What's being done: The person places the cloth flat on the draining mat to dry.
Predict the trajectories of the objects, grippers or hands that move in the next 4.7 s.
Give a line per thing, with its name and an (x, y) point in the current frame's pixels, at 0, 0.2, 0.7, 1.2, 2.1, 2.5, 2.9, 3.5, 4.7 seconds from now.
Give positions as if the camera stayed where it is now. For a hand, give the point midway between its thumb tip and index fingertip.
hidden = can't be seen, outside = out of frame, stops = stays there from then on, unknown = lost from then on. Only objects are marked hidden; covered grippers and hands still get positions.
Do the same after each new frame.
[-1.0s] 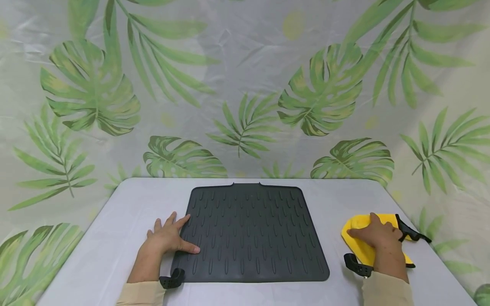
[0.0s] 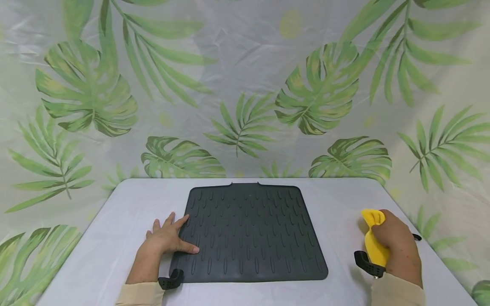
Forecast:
yellow cloth with black trim: (377, 234) (377, 233) (370, 224) (360, 215) (337, 210) (322, 210) (308, 212) (290, 214) (260, 218)

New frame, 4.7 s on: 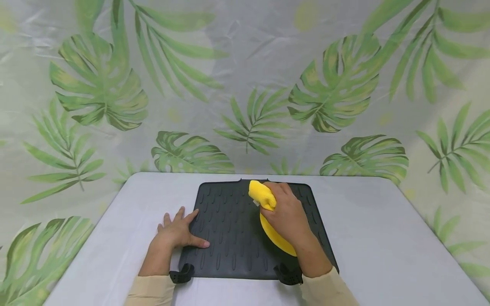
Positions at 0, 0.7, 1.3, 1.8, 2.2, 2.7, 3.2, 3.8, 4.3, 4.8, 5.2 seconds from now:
yellow cloth with black trim: (270, 217) (257, 219) (259, 220) (260, 220) (259, 222) (262, 221) (263, 220) (263, 223) stops
right hand: (266, 196) (253, 200) (256, 200) (257, 200) (257, 201) (263, 199) (265, 200) (259, 208) (257, 215) (255, 217) (255, 212)

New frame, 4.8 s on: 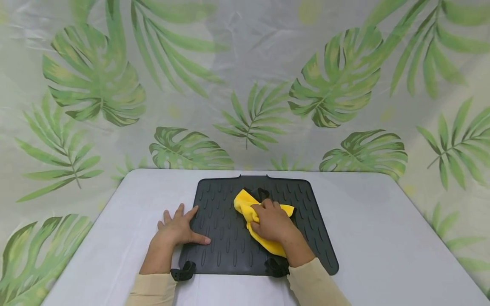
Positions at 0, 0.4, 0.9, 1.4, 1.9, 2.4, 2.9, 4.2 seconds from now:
right hand: (255, 214) (255, 208) (276, 194) (297, 199) (300, 214) (283, 219) (283, 216) (292, 224)

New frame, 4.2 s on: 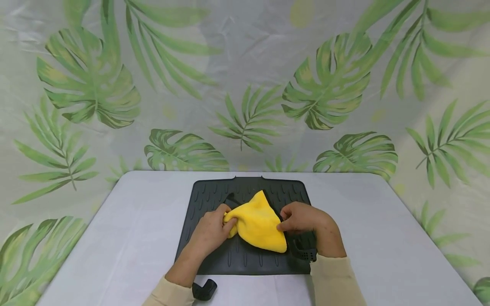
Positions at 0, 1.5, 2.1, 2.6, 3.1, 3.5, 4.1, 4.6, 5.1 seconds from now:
yellow cloth with black trim: (257, 223) (258, 219) (259, 215) (257, 212) (257, 210) (254, 210) (249, 215) (259, 219) (257, 215)
left hand: (237, 217) (232, 226) (229, 226) (226, 218) (224, 212) (219, 208) (220, 224) (220, 220) (222, 218)
right hand: (285, 224) (289, 210) (290, 197) (293, 195) (298, 197) (301, 195) (280, 234) (281, 254) (277, 232)

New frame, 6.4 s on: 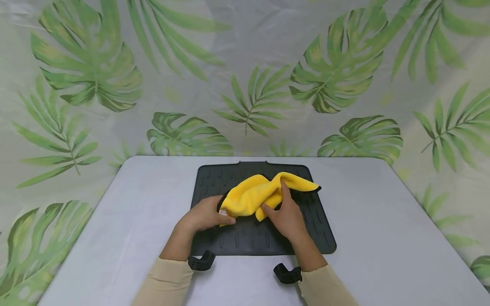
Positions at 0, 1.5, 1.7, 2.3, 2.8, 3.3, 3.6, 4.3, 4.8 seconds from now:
yellow cloth with black trim: (260, 195) (260, 204) (258, 210) (255, 214) (255, 214) (255, 213) (257, 212) (254, 206) (253, 206)
left hand: (236, 214) (222, 202) (221, 208) (232, 197) (237, 179) (253, 175) (249, 171) (223, 166) (223, 177)
right hand: (276, 191) (303, 187) (301, 191) (301, 193) (298, 198) (295, 199) (296, 200) (299, 199) (303, 184)

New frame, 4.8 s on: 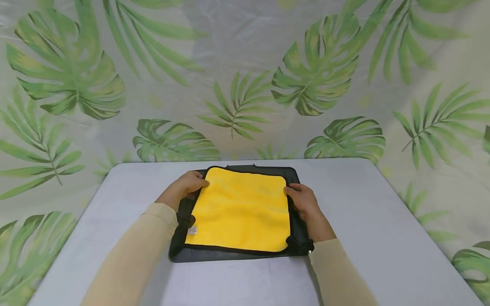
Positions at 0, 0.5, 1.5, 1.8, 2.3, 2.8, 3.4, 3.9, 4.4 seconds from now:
left hand: (211, 182) (206, 185) (201, 221) (197, 235) (195, 241) (223, 224) (228, 229) (235, 208) unknown
right hand: (290, 186) (288, 175) (285, 205) (290, 220) (291, 224) (255, 235) (275, 212) (243, 218) (266, 193)

